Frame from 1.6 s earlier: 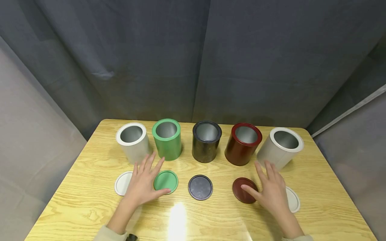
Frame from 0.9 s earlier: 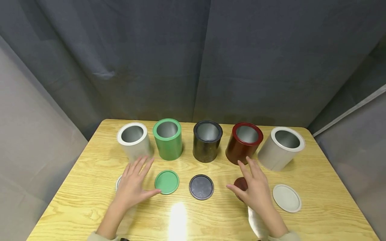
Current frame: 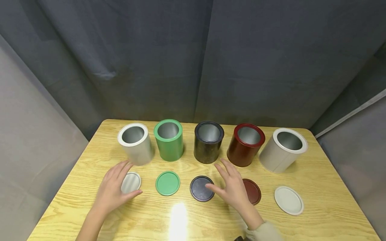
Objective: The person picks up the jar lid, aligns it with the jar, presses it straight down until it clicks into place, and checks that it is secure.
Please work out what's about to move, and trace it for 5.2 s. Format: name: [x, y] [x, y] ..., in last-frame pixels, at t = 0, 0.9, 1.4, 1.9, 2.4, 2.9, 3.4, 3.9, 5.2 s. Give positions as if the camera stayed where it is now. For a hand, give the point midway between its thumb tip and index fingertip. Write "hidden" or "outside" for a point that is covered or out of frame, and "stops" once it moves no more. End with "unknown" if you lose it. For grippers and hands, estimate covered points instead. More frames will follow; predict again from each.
left hand: [145, 175] [133, 177] [130, 178] [129, 177] [129, 179] [129, 182] [131, 184] [131, 184] [130, 181]
right hand: [215, 173] [193, 172] [176, 174] [164, 176] [153, 177] [148, 179] [146, 181] [145, 182] [143, 178]

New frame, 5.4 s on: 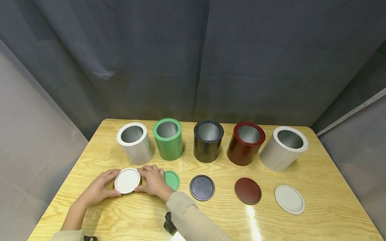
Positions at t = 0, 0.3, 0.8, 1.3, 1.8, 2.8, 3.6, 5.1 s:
white round lid: [127, 181] [127, 180] [126, 178] [126, 174] [126, 171] [125, 162] [123, 148] [124, 127]
left hand: [129, 180] [129, 180] [128, 178] [128, 175] [126, 171] [126, 163] [122, 150] [125, 130]
right hand: [143, 177] [143, 176] [142, 174] [141, 172] [140, 169] [139, 160] [138, 147] [139, 125]

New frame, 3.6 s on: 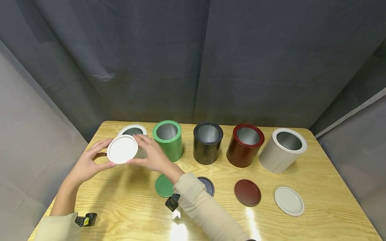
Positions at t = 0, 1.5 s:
white round lid: [122, 149] [124, 129]
left hand: [122, 151] [125, 132]
right hand: [138, 148] [139, 127]

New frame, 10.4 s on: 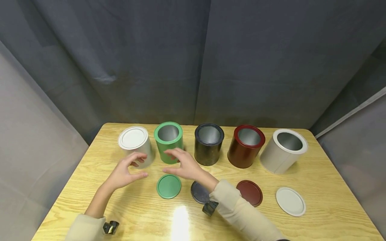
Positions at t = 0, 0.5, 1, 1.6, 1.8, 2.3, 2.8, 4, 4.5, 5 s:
left hand: [155, 164] [161, 171] [165, 176] [167, 180] [168, 181] [169, 182] [170, 183] [170, 181] stops
right hand: [170, 160] [177, 166] [181, 174] [183, 178] [184, 180] [183, 181] [182, 182] [181, 181] [181, 179] [182, 177]

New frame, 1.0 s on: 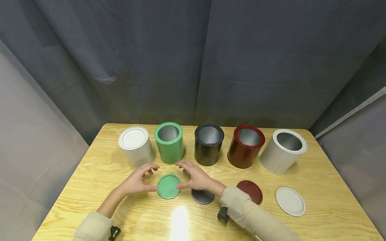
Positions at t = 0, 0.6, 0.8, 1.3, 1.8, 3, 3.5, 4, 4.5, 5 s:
green round lid: [169, 186] [169, 186] [169, 186] [169, 186] [169, 186] [169, 184] [169, 182] [170, 180] [170, 177] [170, 173]
left hand: [165, 176] [167, 180] [168, 181] [169, 182] [170, 183] [170, 181] [170, 179] [171, 178] [171, 175] [169, 171]
right hand: [182, 174] [183, 178] [184, 180] [183, 181] [182, 182] [181, 181] [181, 179] [182, 178] [183, 174] [183, 171]

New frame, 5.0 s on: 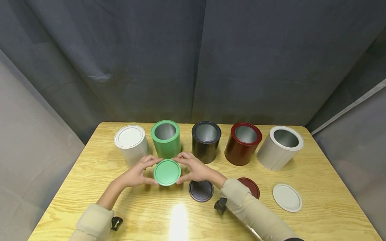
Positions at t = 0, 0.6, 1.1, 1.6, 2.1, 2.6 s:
green round lid: [167, 172] [166, 168] [166, 163] [165, 156] [163, 150] [163, 144]
left hand: [166, 170] [166, 166] [165, 161] [162, 156] [161, 149] [159, 143]
right hand: [180, 169] [180, 166] [179, 161] [179, 155] [178, 149] [177, 142]

